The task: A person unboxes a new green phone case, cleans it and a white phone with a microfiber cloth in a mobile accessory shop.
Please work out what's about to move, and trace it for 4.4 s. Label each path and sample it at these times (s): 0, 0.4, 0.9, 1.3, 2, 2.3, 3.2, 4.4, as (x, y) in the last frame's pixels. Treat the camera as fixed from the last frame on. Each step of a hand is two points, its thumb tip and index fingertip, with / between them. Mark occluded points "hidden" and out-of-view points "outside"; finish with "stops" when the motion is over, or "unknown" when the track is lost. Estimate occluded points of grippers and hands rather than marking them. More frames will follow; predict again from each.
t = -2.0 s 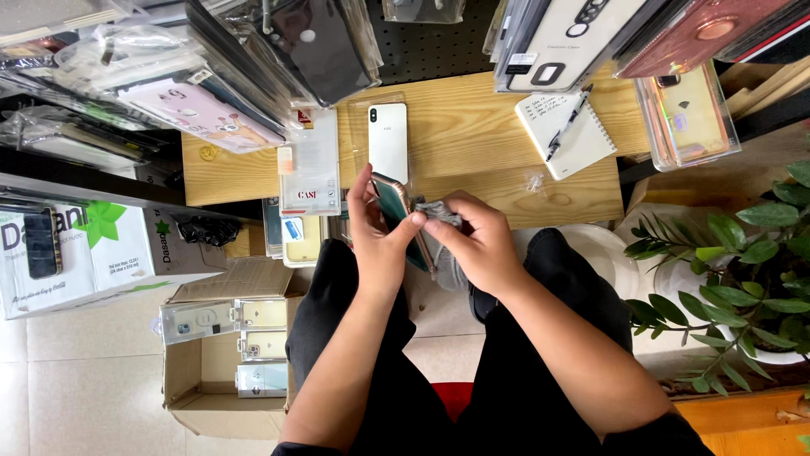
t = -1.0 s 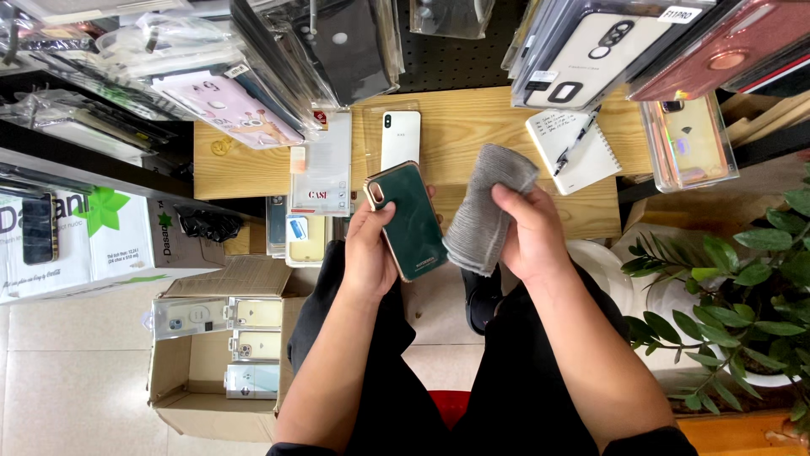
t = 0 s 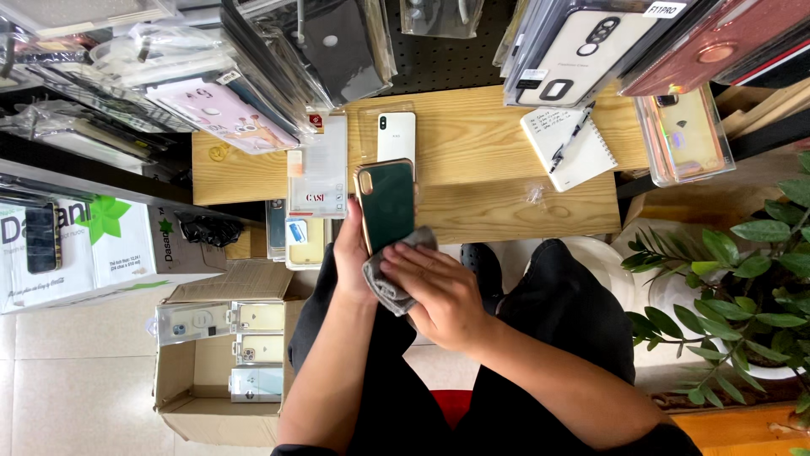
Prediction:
green phone case with gold trim: (389, 215) (428, 243) (404, 220) (407, 230) (430, 245) (435, 243) (401, 228) (441, 204)
gray microfiber cloth: (395, 271) (460, 201) (395, 275) (450, 248) (462, 209) (442, 225) (478, 231) (487, 241)
left hand: (355, 202)/(401, 186) (408, 223)/(424, 180) (352, 192)/(426, 184) (372, 212)/(390, 168) (408, 243)/(410, 189) (407, 230)/(418, 187) (368, 202)/(404, 179) (417, 224)/(423, 195)
right hand: (395, 282)/(378, 265) (462, 195)/(461, 186) (398, 277)/(384, 269) (459, 235)/(444, 232) (468, 201)/(464, 198) (446, 224)/(437, 214) (474, 215)/(478, 217) (463, 205)/(475, 215)

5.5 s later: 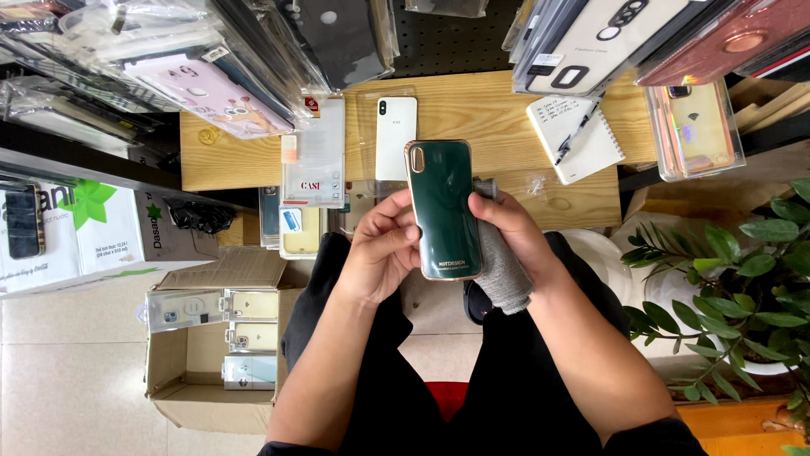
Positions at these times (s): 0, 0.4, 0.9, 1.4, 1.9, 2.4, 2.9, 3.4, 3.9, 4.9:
green phone case with gold trim: (444, 210) (423, 197) (454, 231) (388, 203) (387, 200) (431, 218) (409, 227) (390, 218) (430, 236) (426, 246)
gray microfiber cloth: (501, 257) (485, 228) (455, 200) (401, 254) (457, 221) (453, 210) (424, 250) (466, 258) (464, 248) (465, 214)
left hand: (418, 229)/(430, 194) (391, 215)/(398, 204) (434, 248)/(445, 237) (364, 229)/(377, 188) (395, 208)/(385, 212) (446, 228)/(437, 225) (396, 203)/(392, 182) (411, 232)/(365, 182) (455, 278)/(426, 189) (393, 208)/(409, 205)
right hand: (448, 195)/(443, 198) (480, 176)/(483, 184) (443, 204)/(452, 187) (389, 278)/(380, 257) (472, 193)/(465, 194) (448, 215)/(441, 195) (420, 258)/(410, 240) (451, 248)/(440, 231) (456, 238)/(452, 227) (451, 218)/(449, 194)

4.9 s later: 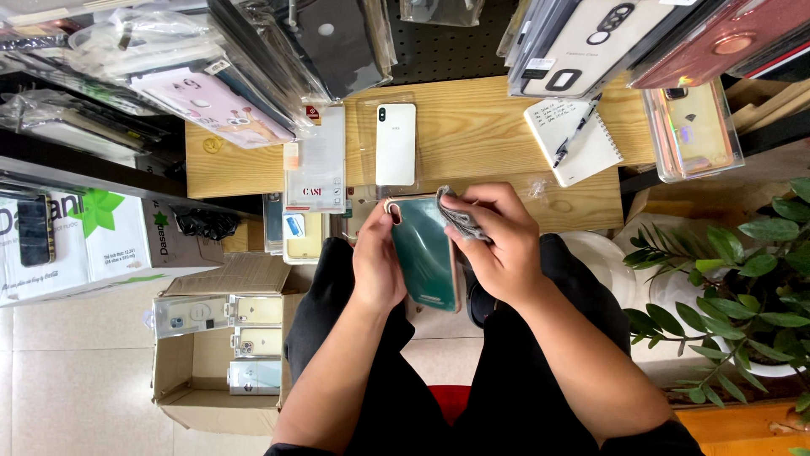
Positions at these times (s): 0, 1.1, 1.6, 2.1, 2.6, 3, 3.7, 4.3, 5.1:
green phone case with gold trim: (425, 251) (389, 186) (376, 179) (394, 187) (374, 182) (405, 192) (362, 180) (371, 181) (389, 186)
gray microfiber cloth: (462, 219) (446, 245) (427, 248) (449, 228) (432, 258) (436, 218) (440, 266) (425, 246) (410, 272)
left hand: (392, 214)/(409, 210) (354, 191)/(365, 175) (351, 197)/(358, 181) (364, 210)/(371, 192) (350, 199)/(352, 159) (377, 213)/(380, 173) (337, 199)/(331, 159) (347, 199)/(343, 161) (357, 202)/(362, 164)
right hand: (449, 223)/(446, 200) (430, 231)/(423, 215) (421, 247)/(412, 236) (445, 206)/(445, 205) (421, 245)/(415, 239) (430, 219)/(425, 205) (436, 239)/(435, 243) (415, 247)/(411, 236) (402, 287)/(388, 280)

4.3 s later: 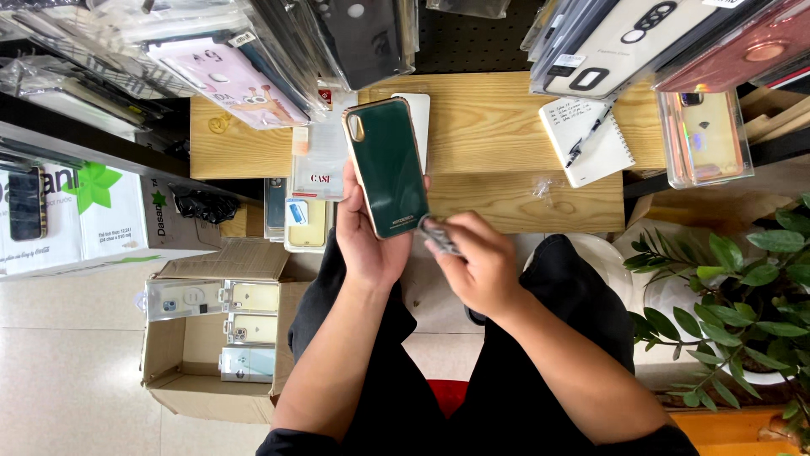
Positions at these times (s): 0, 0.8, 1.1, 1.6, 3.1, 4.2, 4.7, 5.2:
green phone case with gold trim: (386, 168) (404, 174) (432, 191) (451, 244) (457, 249) (404, 198) (389, 204) (399, 210)
gray microfiber cloth: (439, 237) (429, 263) (510, 216) (481, 225) (494, 200) (443, 241) (498, 201) (498, 139)
left hand: (361, 186)/(358, 146) (371, 189)/(378, 150) (394, 200)/(409, 160) (441, 245)/(452, 178) (437, 229)/(455, 199) (363, 177)/(389, 141) (340, 174)/(372, 133) (356, 173)/(394, 142)
right hand: (430, 238)/(426, 226) (416, 277)/(403, 270) (511, 194)/(517, 183) (460, 232)/(449, 216) (483, 193)/(477, 184) (405, 272)/(389, 261) (522, 158)/(509, 165) (498, 137)/(539, 103)

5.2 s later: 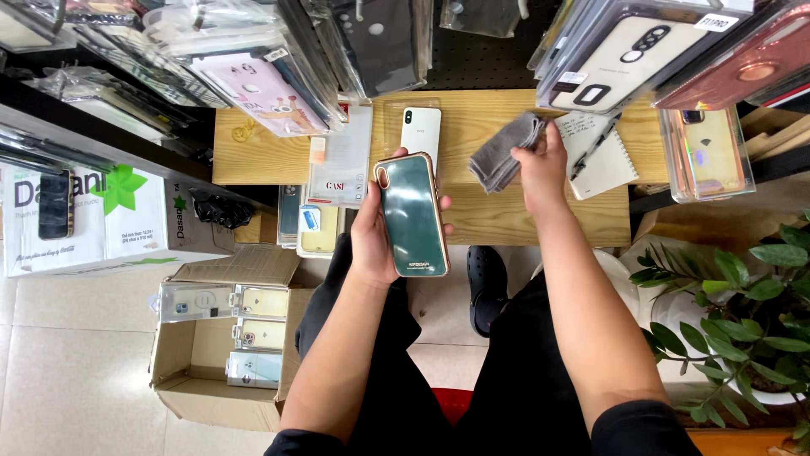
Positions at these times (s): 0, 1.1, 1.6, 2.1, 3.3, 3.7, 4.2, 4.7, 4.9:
green phone case with gold trim: (411, 215) (442, 185) (481, 149) (476, 150) (463, 160) (450, 159) (447, 156) (450, 165) (456, 171)
gray microfiber cloth: (506, 152) (522, 142) stops
white phone: (420, 136) (420, 136) (420, 136) (414, 141) (444, 158) hidden hidden hidden hidden
left hand: (372, 180)/(408, 152) (377, 180)/(378, 160) (389, 165)/(396, 177) (426, 172)/(401, 142) (452, 184)/(456, 185) (438, 172)/(461, 166) (434, 168)/(436, 154) (440, 174)/(439, 165) (446, 179)/(445, 149)
right hand: (506, 150)/(545, 119) (453, 218)/(460, 211) (495, 174)/(487, 176) (487, 174)/(479, 176) (466, 183)/(477, 175) (444, 199)/(454, 187) (460, 189)/(462, 187) (466, 188)/(463, 180) (477, 179)/(471, 171)

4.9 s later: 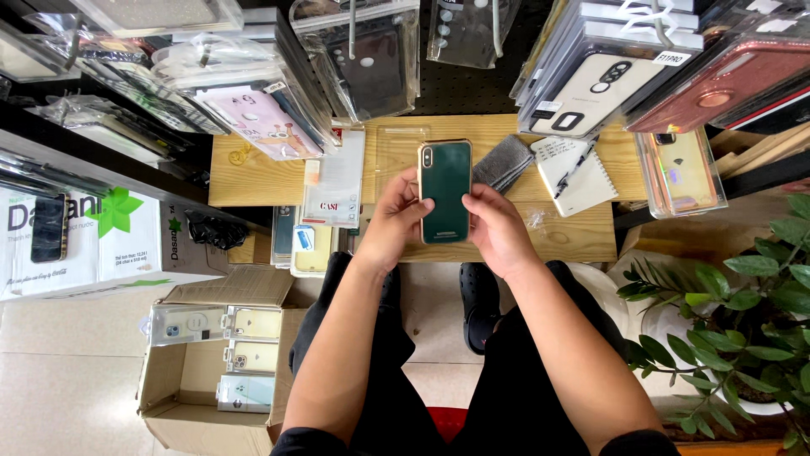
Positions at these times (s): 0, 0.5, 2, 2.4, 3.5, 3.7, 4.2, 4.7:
green phone case with gold trim: (444, 191) (461, 188) (539, 191) (500, 184) (443, 177) stops
gray microfiber cloth: (501, 166) (501, 166) (501, 166) (501, 166) (516, 158) (507, 161) (532, 189) (473, 202)
clear plastic packaging tray: (397, 153) (397, 153) (461, 174) (445, 172) (404, 166) (426, 159) (442, 183) (436, 178)
left hand: (435, 199)/(433, 170) (424, 196)/(421, 165) (388, 232)/(450, 177) (372, 235)/(436, 171) (399, 194)/(387, 168) (407, 196)/(378, 165) (428, 230)/(439, 219) (408, 226)/(416, 160)
right hand: (465, 199)/(459, 191) (471, 200)/(470, 187) (541, 194)/(540, 185) (511, 192)/(511, 184) (460, 187)/(463, 167) (484, 203)/(473, 172) (546, 178)/(552, 179) (426, 244)/(416, 230)

